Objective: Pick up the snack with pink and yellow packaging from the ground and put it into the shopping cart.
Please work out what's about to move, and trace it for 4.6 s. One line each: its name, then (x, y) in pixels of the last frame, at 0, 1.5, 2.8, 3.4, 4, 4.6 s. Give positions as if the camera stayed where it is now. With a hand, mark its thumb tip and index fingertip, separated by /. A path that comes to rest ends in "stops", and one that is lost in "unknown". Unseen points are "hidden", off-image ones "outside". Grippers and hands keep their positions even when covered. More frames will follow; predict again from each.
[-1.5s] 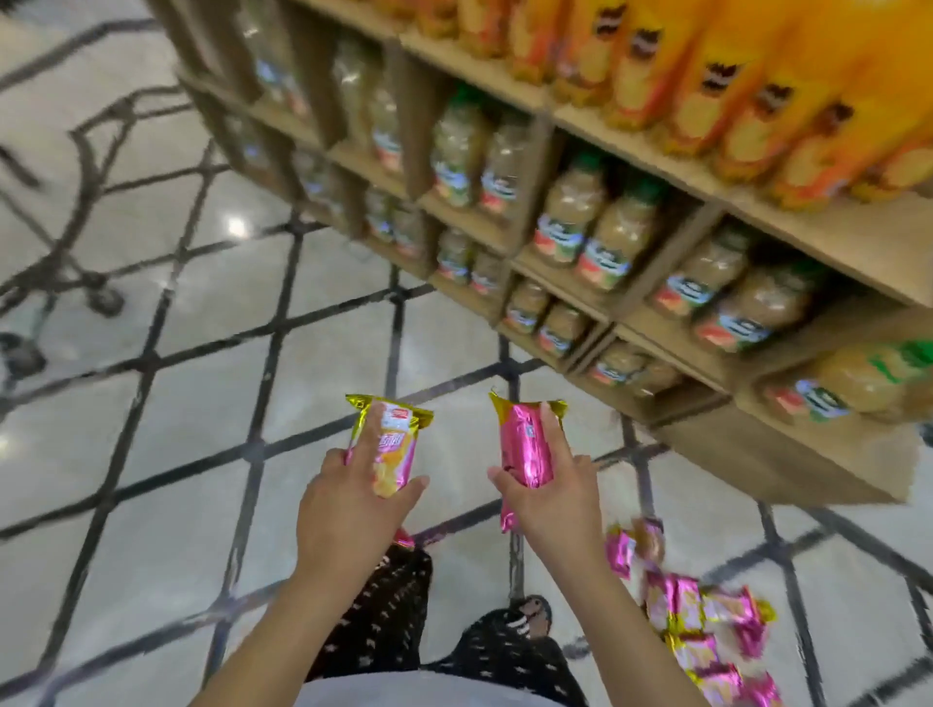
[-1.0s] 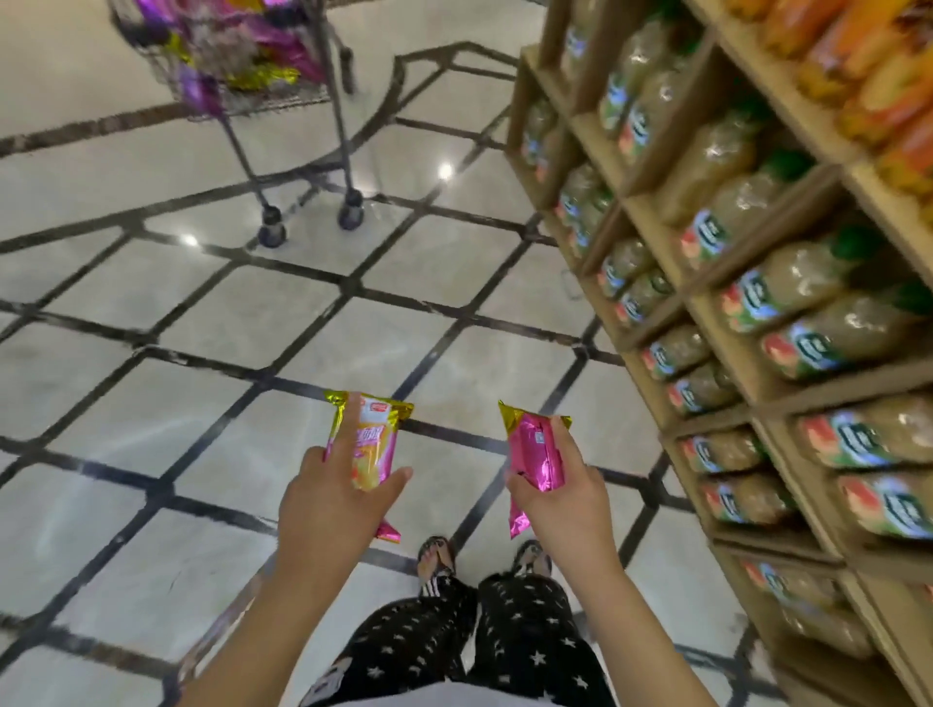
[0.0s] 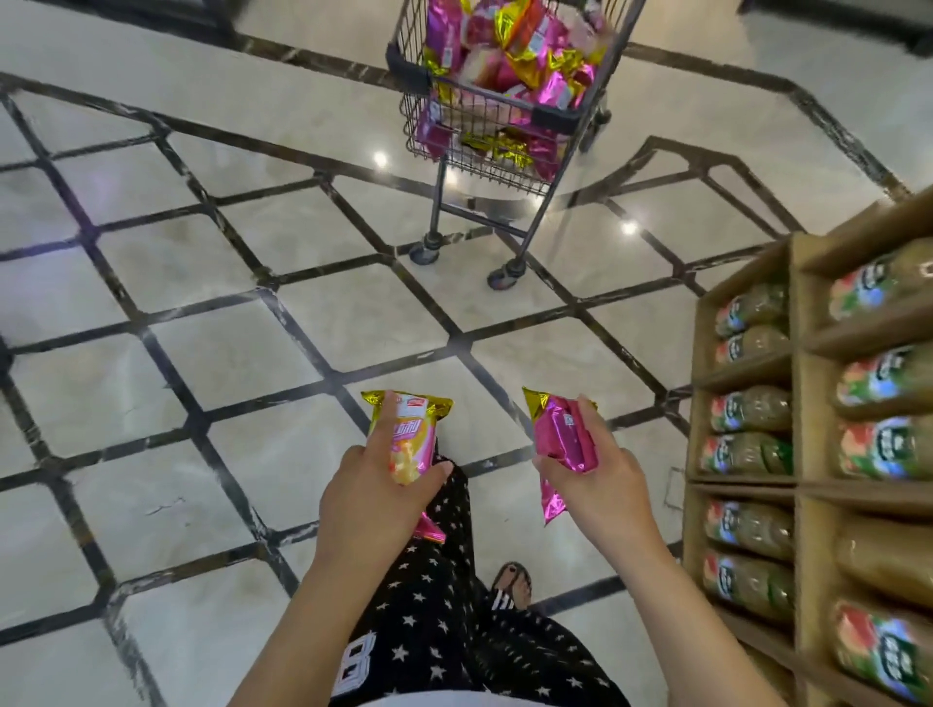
pink and yellow snack packet: (408, 445) outside hidden hidden hidden hidden
pink and yellow snack packet: (563, 442) outside hidden hidden hidden hidden
left hand: (447, 455)/(387, 386) outside (506, 182)/(574, 185) (296, 515)/(385, 556) outside outside
right hand: (538, 451)/(580, 390) outside (481, 254)/(511, 316) (229, 566)/(211, 664) outside outside

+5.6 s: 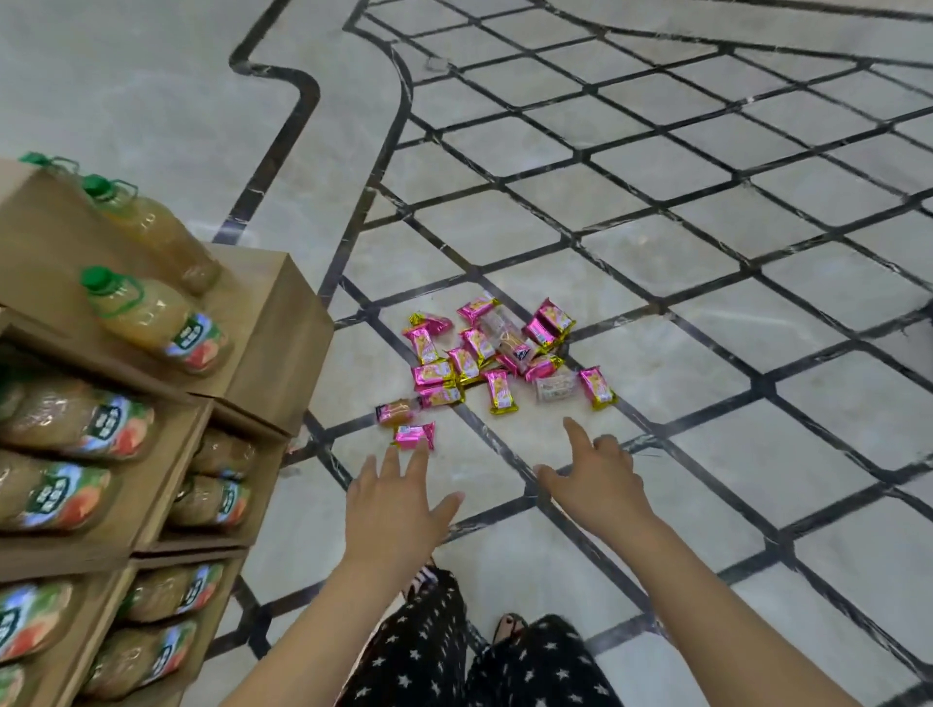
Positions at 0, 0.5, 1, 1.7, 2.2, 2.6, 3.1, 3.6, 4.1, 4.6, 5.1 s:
pink and yellow snack packet: (414, 434) (414, 434) (422, 439) (421, 448) (409, 398) (401, 333) (339, 253) (213, 257) outside hidden hidden
pink and yellow snack packet: (500, 391) (500, 391) (493, 391) (500, 401) (490, 371) (481, 316) (462, 203) (459, 195) (368, 492) outside hidden
left hand: (461, 483)/(422, 426) (453, 434)/(437, 404) (431, 452)/(436, 417) (430, 452)/(436, 426) (422, 404)/(408, 371) (418, 341)/(382, 307) (352, 242)/(313, 208) (178, 177)/(48, 72) outside unknown
right hand: (536, 460)/(569, 415) (495, 413)/(515, 387) (481, 404)/(493, 373) (497, 414)/(496, 382) (486, 384)/(486, 353) (477, 331)/(477, 295) (454, 219)/(454, 153) (425, 230)/(447, 84) (383, 617)/(269, 456) unknown

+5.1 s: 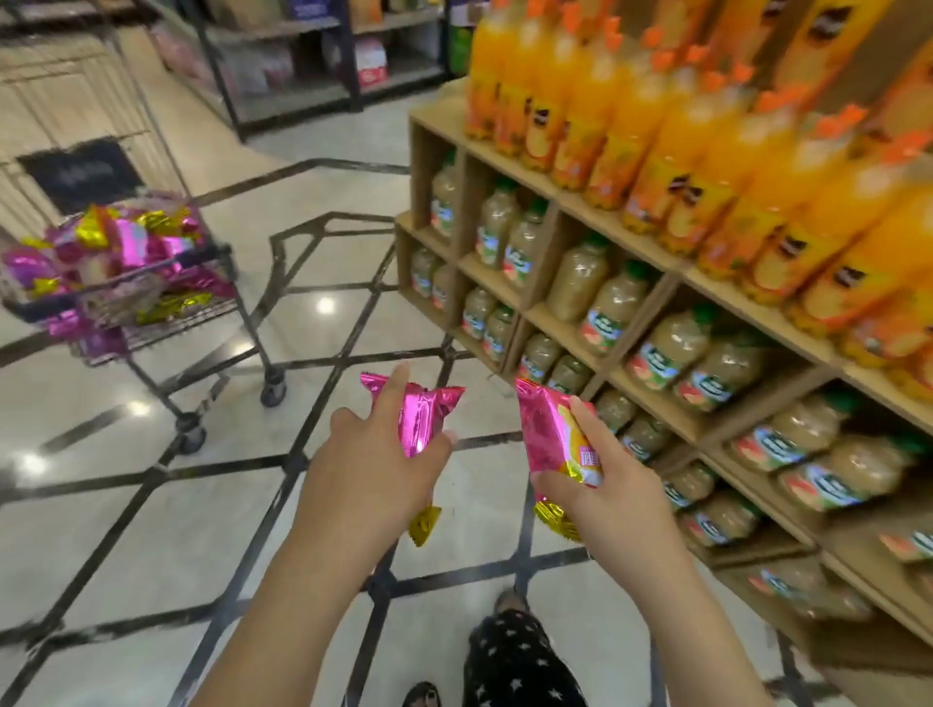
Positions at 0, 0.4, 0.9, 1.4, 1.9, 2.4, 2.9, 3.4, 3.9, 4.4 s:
pink and yellow snack packet: (418, 427) (334, 288) (182, 214) outside outside hidden hidden hidden hidden hidden
pink and yellow snack packet: (557, 446) (454, 315) (311, 241) (170, 236) (160, 212) (180, 192) (180, 192) hidden hidden hidden
left hand: (455, 418)/(401, 345) (356, 273)/(306, 240) (199, 198)/(136, 180) (15, 192)/outside (13, 167)/outside (38, 168)/outside (87, 208)/(91, 197) (240, 295)/(273, 265) (424, 657)/(502, 607) outside
right hand: (536, 466)/(571, 389) (428, 294)/(442, 249) (274, 203)/(276, 171) (94, 193)/(106, 167) (88, 169)/(112, 149) (132, 189)/(166, 182) (154, 237)/(207, 235) (262, 360)/(324, 374) outside outside

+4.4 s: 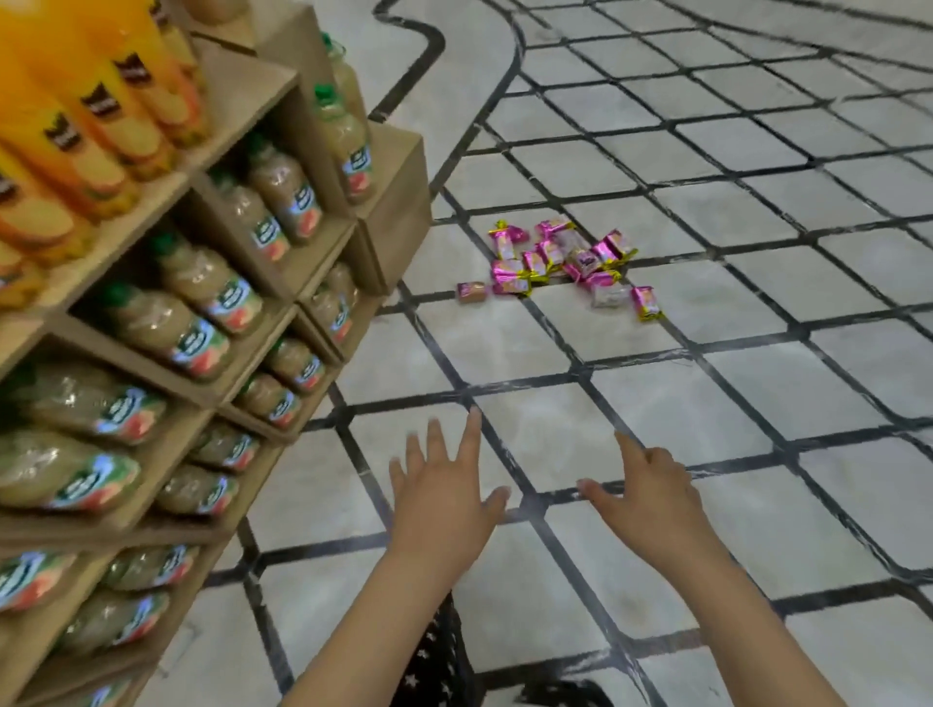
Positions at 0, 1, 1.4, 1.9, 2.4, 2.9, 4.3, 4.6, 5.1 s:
brown cake in clear wrapper: (471, 292) (471, 292) (471, 292) (475, 291) (454, 279) (463, 207) outside outside (297, 30)
pink and yellow snack packet: (510, 286) (510, 286) (510, 286) (501, 285) (511, 289) (511, 212) outside outside (395, 7)
left hand: (505, 475)/(468, 398) (490, 223)/(469, 200) (479, 285)/(476, 262) (474, 305)/(484, 279) (458, 284)/(454, 258) (469, 210)/(461, 180) outside outside (325, 60)/outside
right hand: (580, 475)/(621, 426) (530, 215)/(542, 189) (511, 285)/(513, 262) (510, 299)/(495, 277) (503, 284)/(501, 268) (505, 208)/(507, 186) outside outside (374, 10)/outside

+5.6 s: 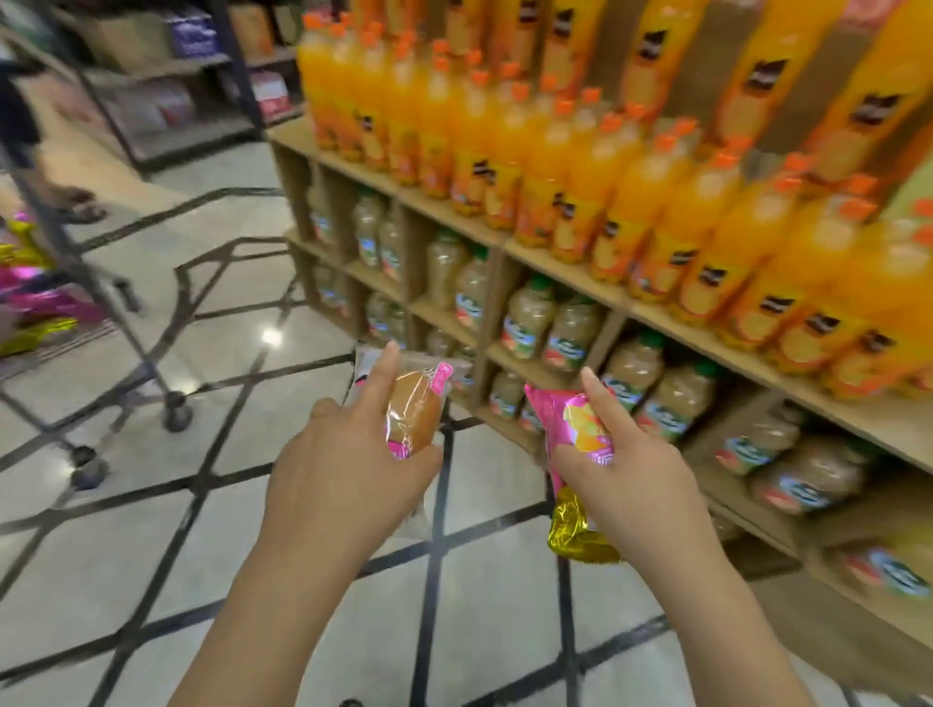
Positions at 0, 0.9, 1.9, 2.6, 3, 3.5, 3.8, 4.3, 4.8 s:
brown cake in clear wrapper: (410, 410) outside outside outside outside hidden hidden hidden hidden
pink and yellow snack packet: (577, 459) (166, 349) outside outside hidden hidden hidden hidden hidden
left hand: (438, 430)/(392, 329) (53, 359)/outside outside outside (31, 221)/(30, 212) (173, 322)/(207, 300) (229, 402)/(269, 374) (364, 525)/(419, 502) (553, 664)/(620, 656)
right hand: (558, 437)/(579, 356) (140, 338)/(154, 301) outside outside (67, 245)/(117, 235) (198, 350)/(254, 356) (234, 449)/(291, 480) (342, 609)/(372, 691) outside

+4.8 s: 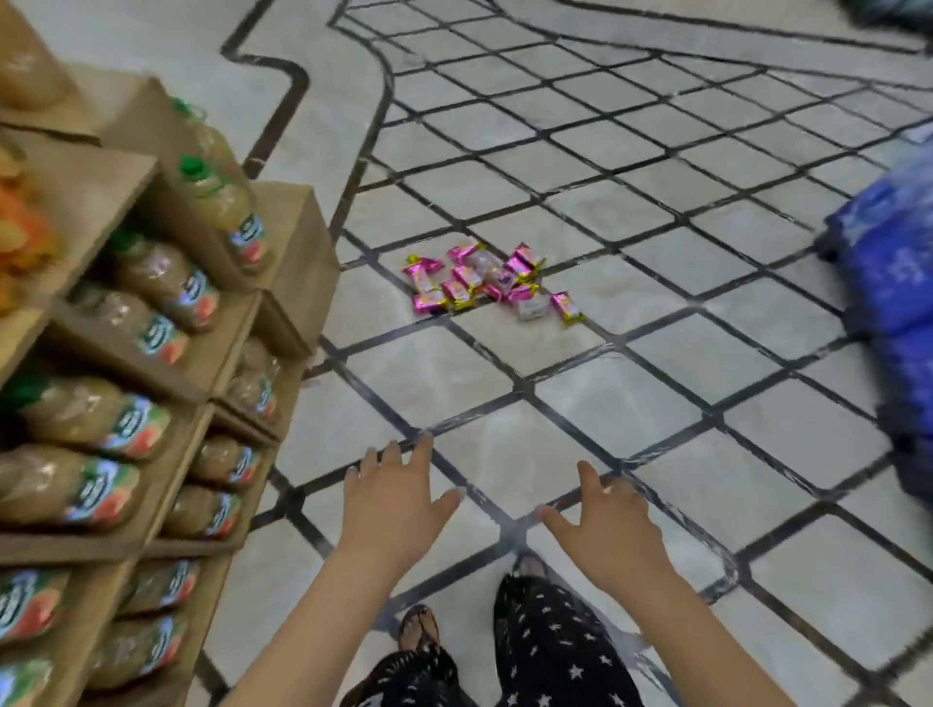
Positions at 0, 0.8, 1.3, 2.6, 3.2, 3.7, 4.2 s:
pale snack in clear wrapper: (532, 308) (532, 308) (532, 308) (540, 299) (540, 215) (560, 57) outside
pink and yellow snack packet: (566, 308) (566, 308) (566, 308) (564, 301) (579, 221) (631, 59) outside
left hand: (464, 479)/(424, 424) (590, 245)/(560, 217) (559, 246)/(548, 221) (539, 311)/(546, 289) (547, 223)/(545, 196) (568, 69)/(568, 29) outside
right hand: (540, 499)/(582, 457) (624, 240)/(648, 233) (596, 251)/(616, 243) (561, 309)/(568, 289) (575, 226)/(588, 204) (625, 65)/(640, 33) outside

